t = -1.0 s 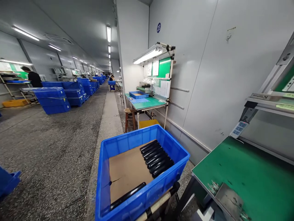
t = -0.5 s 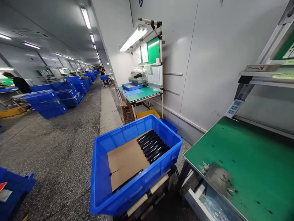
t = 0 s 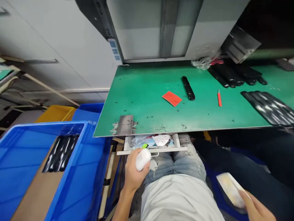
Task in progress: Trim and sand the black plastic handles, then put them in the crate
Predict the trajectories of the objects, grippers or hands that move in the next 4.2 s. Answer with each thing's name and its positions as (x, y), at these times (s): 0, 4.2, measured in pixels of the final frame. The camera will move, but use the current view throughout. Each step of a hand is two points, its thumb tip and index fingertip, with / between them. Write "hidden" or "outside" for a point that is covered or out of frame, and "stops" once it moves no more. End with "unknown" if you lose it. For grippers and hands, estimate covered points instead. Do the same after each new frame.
black plastic handle: (188, 88) (202, 138)
left hand: (145, 158)/(141, 149) (206, 140)/(201, 141)
right hand: (233, 179)/(225, 176) (212, 155)/(205, 149)

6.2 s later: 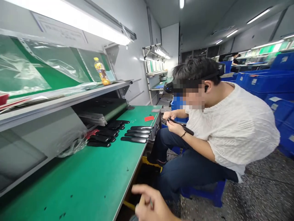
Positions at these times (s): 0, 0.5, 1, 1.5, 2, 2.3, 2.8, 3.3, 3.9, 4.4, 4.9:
red-handled trimming knife: (151, 204) outside outside outside outside outside outside hidden outside outside outside

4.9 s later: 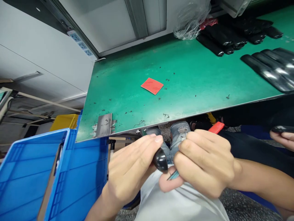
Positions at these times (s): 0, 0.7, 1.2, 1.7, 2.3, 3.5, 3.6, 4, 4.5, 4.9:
black plastic handle: (159, 159) (161, 157) (149, 167) (153, 168) (158, 168) (160, 168) (160, 167) (160, 162) (154, 151) (137, 132)
red-handled trimming knife: (197, 151) (196, 146) (183, 149) (183, 136) (186, 140) (184, 152) (184, 152) (183, 159) (182, 173) (178, 174)
left hand: (158, 158)/(162, 142) (160, 163)/(161, 144) (142, 150)/(148, 126) unknown
right hand: (154, 179)/(181, 169) (161, 174)/(183, 162) (162, 175)/(177, 154) (151, 171)/(173, 149) (153, 168)/(179, 153) (158, 185)/(175, 167) (159, 185)/(174, 168) (159, 190)/(175, 174) (157, 219)/(176, 193) (159, 189)/(164, 167)

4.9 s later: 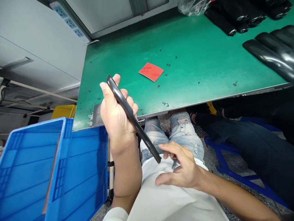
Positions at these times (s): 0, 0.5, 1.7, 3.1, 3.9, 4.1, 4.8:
black plastic handle: (133, 119) (144, 144) (142, 133) (158, 151) (160, 150) (161, 149) (163, 157)
red-handled trimming knife: (175, 162) (184, 158) (190, 138) (188, 138) (190, 139) stops
left hand: (105, 78)/(123, 75) (145, 155)/(156, 143) (151, 151)/(160, 137) (151, 154)/(159, 134) (155, 158)/(162, 135) (158, 161)/(163, 135) (152, 157)/(163, 142)
right hand: (155, 177)/(161, 156) (163, 166)/(163, 146) (158, 172)/(178, 156) (159, 175)/(179, 152) (160, 166)/(180, 152) (159, 166)/(180, 156) (164, 174)/(180, 157)

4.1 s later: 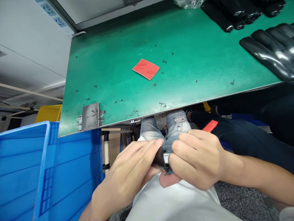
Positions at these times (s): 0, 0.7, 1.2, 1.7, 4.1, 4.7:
black plastic handle: (159, 158) (161, 167) (162, 163) (159, 169) (145, 170) (146, 168)
red-handled trimming knife: (193, 148) (192, 148) (194, 153) (190, 146) (176, 126) (179, 124)
left hand: (156, 170)/(161, 142) (149, 167)/(161, 151) (156, 170)/(163, 147) (158, 191)/(160, 149) (140, 136)/(149, 122) (140, 138)/(150, 123)
right hand: (158, 180)/(181, 165) (165, 193)/(180, 165) (163, 188)/(182, 170) (159, 189)/(185, 164) (140, 165)/(163, 135) (141, 160)/(171, 138)

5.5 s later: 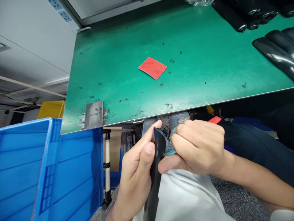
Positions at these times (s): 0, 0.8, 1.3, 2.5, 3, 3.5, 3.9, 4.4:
black plastic handle: (155, 175) (155, 176) (155, 174) hidden hidden (159, 163) (152, 151) (137, 134)
red-handled trimming knife: (193, 136) (199, 129) (194, 138) (186, 152) (183, 161) (183, 162) (179, 167) (177, 158)
left hand: (148, 140)/(157, 124) (153, 147)/(160, 128) (150, 141)/(159, 124) unknown
right hand: (153, 162)/(181, 150) (154, 169)/(188, 145) (156, 169)/(183, 151) (156, 186)/(178, 167) (154, 203)/(178, 176) (153, 193)/(177, 176) (150, 211)/(173, 181) (148, 177)/(167, 176)

